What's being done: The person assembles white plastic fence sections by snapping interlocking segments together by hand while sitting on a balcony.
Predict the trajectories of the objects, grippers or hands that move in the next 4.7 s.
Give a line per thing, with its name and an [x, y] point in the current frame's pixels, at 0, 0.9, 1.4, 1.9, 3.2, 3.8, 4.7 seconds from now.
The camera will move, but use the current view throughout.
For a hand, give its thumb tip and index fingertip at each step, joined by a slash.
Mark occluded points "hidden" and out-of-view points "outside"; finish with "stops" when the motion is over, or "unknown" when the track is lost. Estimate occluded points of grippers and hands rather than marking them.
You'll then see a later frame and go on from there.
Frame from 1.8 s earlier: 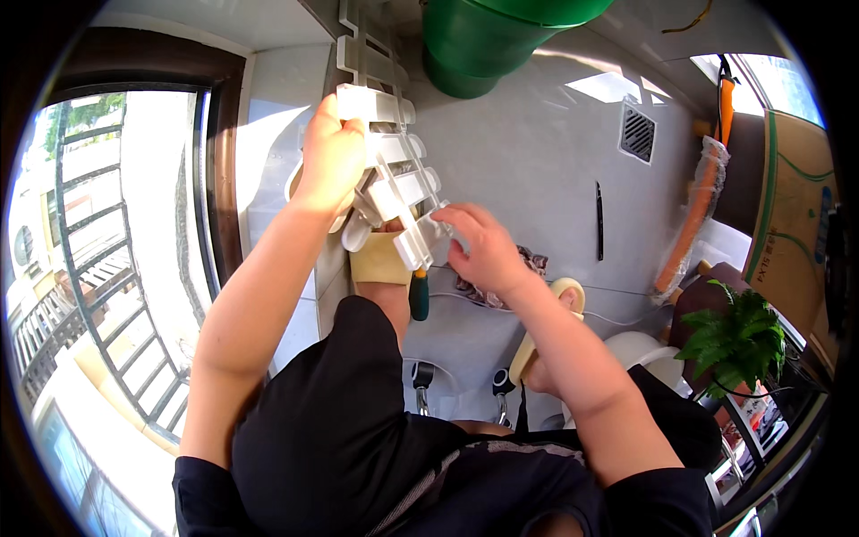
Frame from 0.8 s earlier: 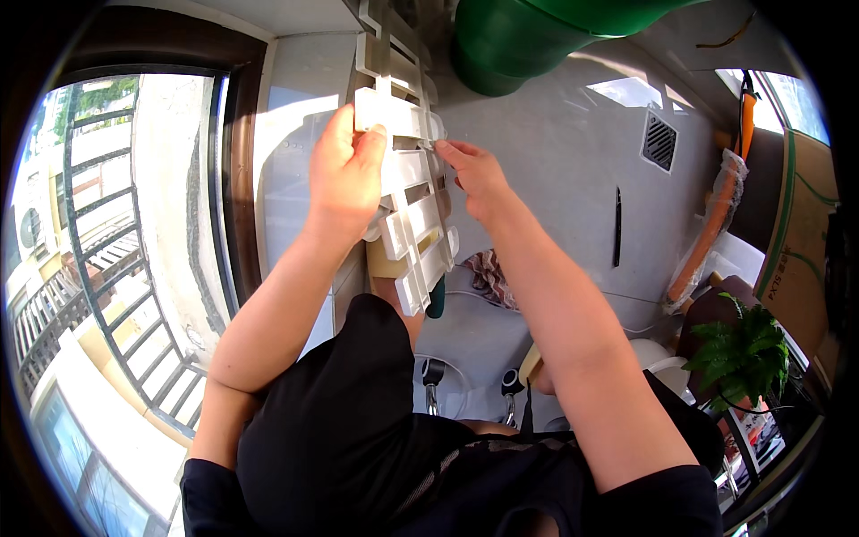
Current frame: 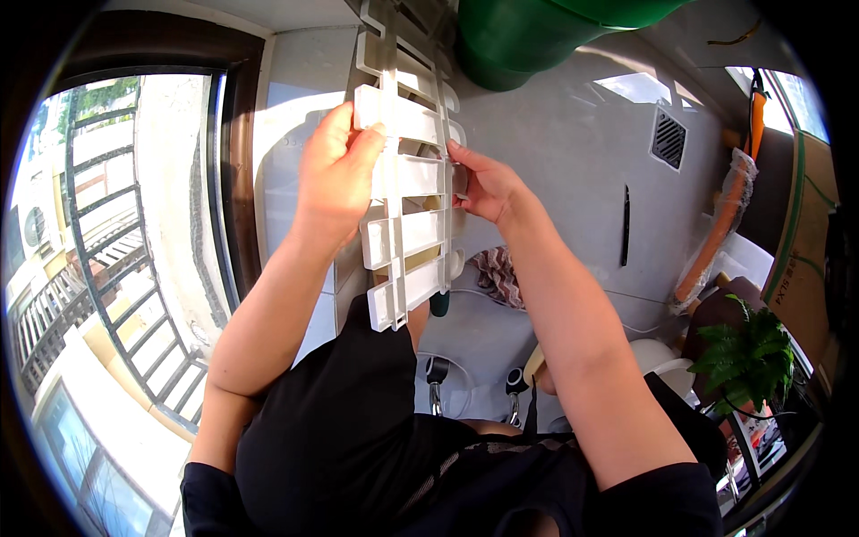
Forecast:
long white plastic picket fence of linked sections: [405, 141] [409, 145] [414, 148] [412, 148] [426, 117] [438, 60] [440, 51]
left hand: [379, 128]/[392, 113] [401, 148]/[423, 153] [360, 172]/[434, 161] [337, 173]/[438, 165] [414, 119]/[434, 134] [437, 120]/[429, 51] [441, 27]/[410, 17]
right hand: [448, 142]/[443, 155] [456, 151]/[450, 158] [466, 150]/[467, 128] [468, 151]/[471, 130] [493, 228]/[489, 191] [617, 107]/[607, 106] [512, 101]/[511, 89]

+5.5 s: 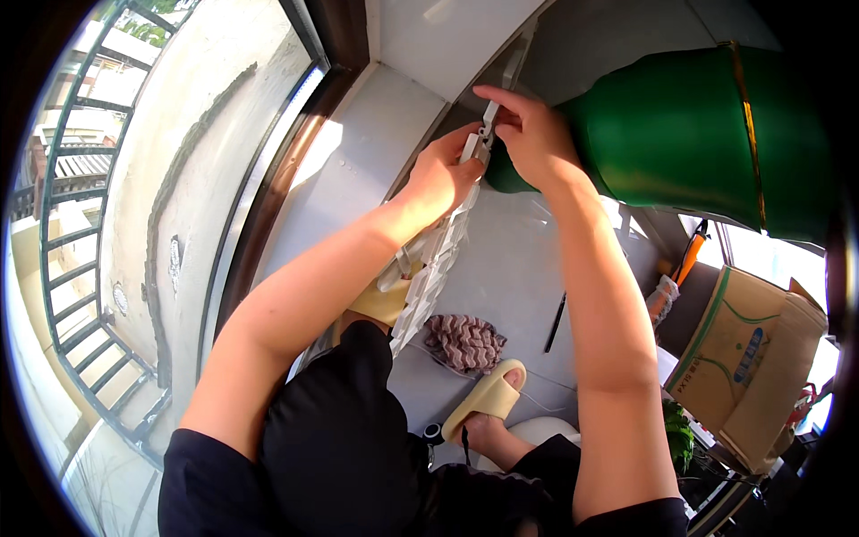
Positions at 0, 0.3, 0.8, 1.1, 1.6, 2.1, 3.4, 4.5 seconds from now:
long white plastic picket fence of linked sections: [470, 181] [468, 179] [473, 177] [477, 182] [462, 177] [460, 176] [453, 162] [455, 166]
left hand: [477, 166]/[481, 133] [473, 185]/[475, 149] [477, 191]/[488, 153] [475, 194]/[487, 157] [452, 188]/[472, 149] [454, 199]/[467, 159] [473, 163]/[449, 159] [461, 159]/[453, 142]
right hand: [507, 133]/[480, 98] [503, 137]/[484, 110] [516, 165]/[492, 117] [513, 165]/[497, 118] [488, 154]/[487, 95] [512, 131]/[496, 102] [510, 119]/[502, 107] [514, 102]/[491, 86]

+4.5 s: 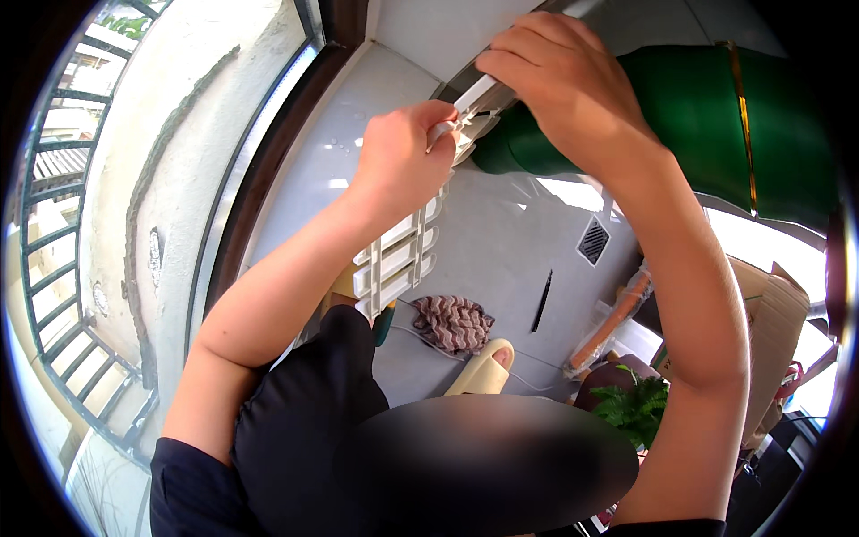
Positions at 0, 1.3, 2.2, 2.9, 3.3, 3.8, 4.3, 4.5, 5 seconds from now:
long white plastic picket fence of linked sections: [456, 141] [447, 165] [472, 175] [492, 142] [485, 92] [489, 110] stops
short white three-slat fence section: [396, 197] [396, 197] [396, 197] [396, 197] [396, 197] [396, 197] [420, 194] [415, 211] [498, 272]
left hand: [459, 135]/[450, 119] [507, 93]/[511, 61] [417, 257]/[467, 219] [471, 173]/[502, 144] [458, 185]/[467, 155] [408, 208]/[429, 166] [364, 217]/[395, 201] [377, 248]/[402, 221] [462, 260]/[469, 247]
right hand: [519, 80]/[497, 63] [600, 187]/[612, 168] [585, 125]/[584, 117] [571, 173]/[577, 168] [568, 182]/[576, 171] [535, 223]/[561, 213] [373, 265]/[403, 209] [387, 277]/[413, 227] [521, 298]/[527, 275]

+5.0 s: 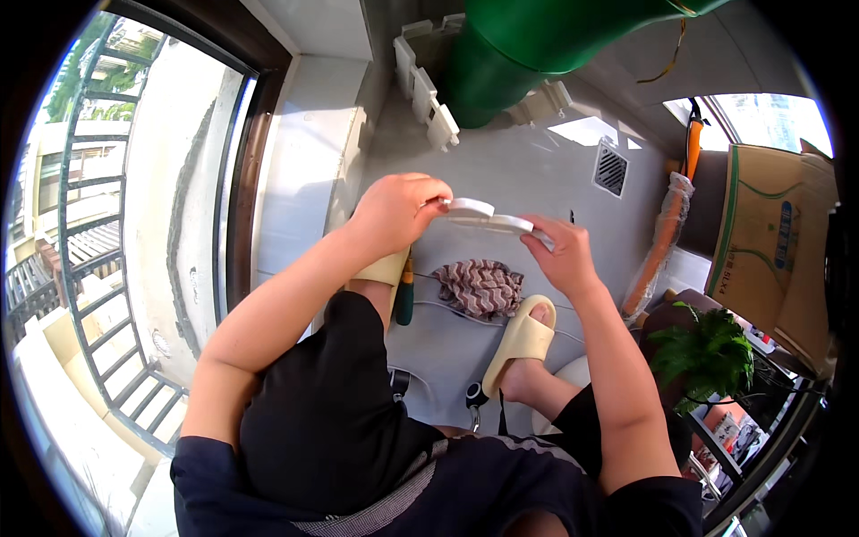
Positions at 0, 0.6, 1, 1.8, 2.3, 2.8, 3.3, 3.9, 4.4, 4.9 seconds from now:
long white plastic picket fence of linked sections: [420, 74] [420, 74] [420, 74] [420, 74] [420, 74] [420, 74] [483, 59] stops
short white three-slat fence section: [483, 217] [496, 218] [525, 200] [544, 176] [554, 174] [592, 157] [555, 145] [540, 155] [541, 178] [546, 175]
left hand: [442, 214]/[447, 200] [457, 194]/[456, 188] [422, 197]/[421, 166] [483, 197]/[493, 176] [497, 172]/[508, 146] [520, 163]/[538, 128] [505, 140]/[509, 121] [500, 146]/[499, 123] [506, 160]/[503, 126] [505, 161]/[514, 135]
right hand: [526, 242]/[523, 215] [545, 210]/[554, 191] [554, 229]/[551, 216] [562, 210]/[564, 200] [546, 175]/[544, 165] [554, 158]/[551, 142] [540, 119]/[533, 99] [531, 119]/[529, 107] [518, 126]/[520, 119] [522, 124]/[525, 118]

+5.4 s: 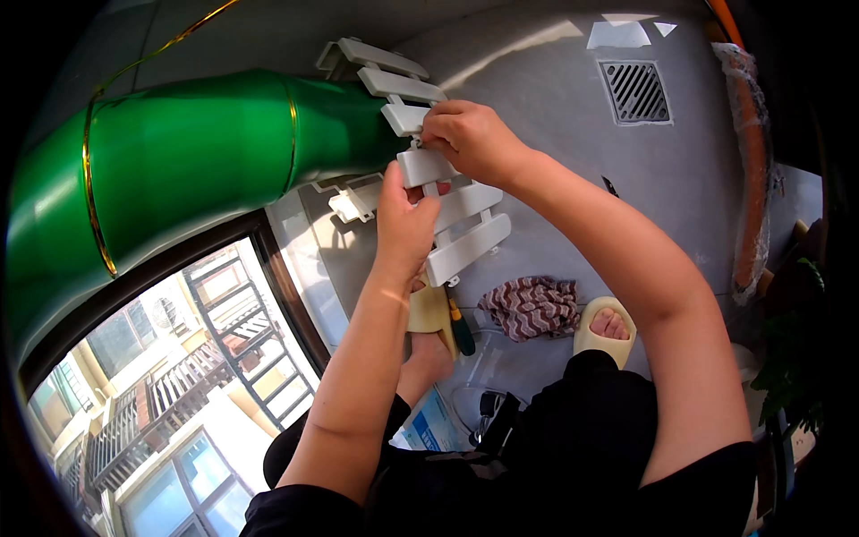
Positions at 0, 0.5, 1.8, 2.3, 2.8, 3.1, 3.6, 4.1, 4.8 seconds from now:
long white plastic picket fence of linked sections: [395, 83] [385, 68] [400, 64] [415, 61] [408, 62] [408, 60] [410, 66] [418, 69] [418, 69]
short white three-slat fence section: [454, 208] [444, 203] [438, 220] [443, 224] [450, 229] [433, 223] [419, 212] [421, 197] [421, 179]
left hand: [432, 203]/[430, 165] [422, 201]/[418, 160] [422, 191]/[409, 179] [426, 189]/[408, 174] [430, 189]/[417, 184] [423, 191]/[404, 196] [404, 187]/[393, 175] [405, 185]/[390, 168] [408, 178]/[393, 164]
right hand: [431, 141]/[431, 137] [423, 134]/[367, 101] [429, 158]/[397, 135] [435, 156]/[416, 132] [428, 157]/[396, 132] [422, 157]/[392, 133] [429, 138]/[417, 95] [453, 150]/[451, 140] [453, 154]/[462, 137]

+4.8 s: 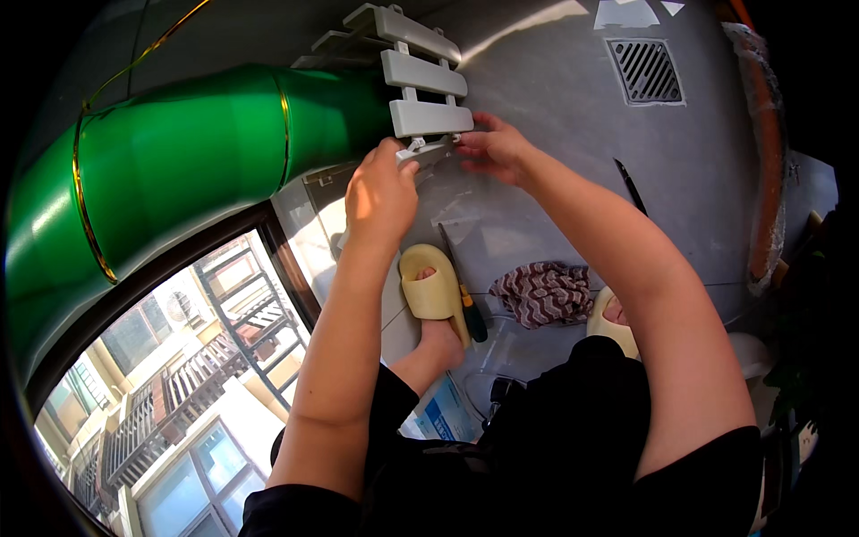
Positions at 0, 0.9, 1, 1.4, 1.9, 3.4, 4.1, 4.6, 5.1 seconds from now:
long white plastic picket fence of linked sections: [416, 51] [410, 51] [411, 49] [414, 48] [416, 41] [392, 34] [392, 30] [408, 53] [405, 70]
short white three-slat fence section: [427, 164] [431, 203] [433, 202] [453, 194] [458, 183] [430, 174] [444, 177] [475, 216] [466, 224]
left hand: [412, 164]/[396, 149] [372, 145]/[433, 151] [414, 150]/[438, 153] [428, 145]/[449, 137] [422, 128]/[449, 122] [384, 174]/[431, 126] [384, 179]/[436, 116] [451, 120]/[436, 110] [471, 134]/[454, 103]
right hand: [459, 138]/[468, 120] [452, 142]/[452, 135] [452, 140]/[448, 132] [462, 147]/[450, 124] [469, 130]/[454, 112] [458, 96]/[457, 108] [455, 98]/[452, 106] [480, 134]/[483, 143] [483, 140]/[481, 148]

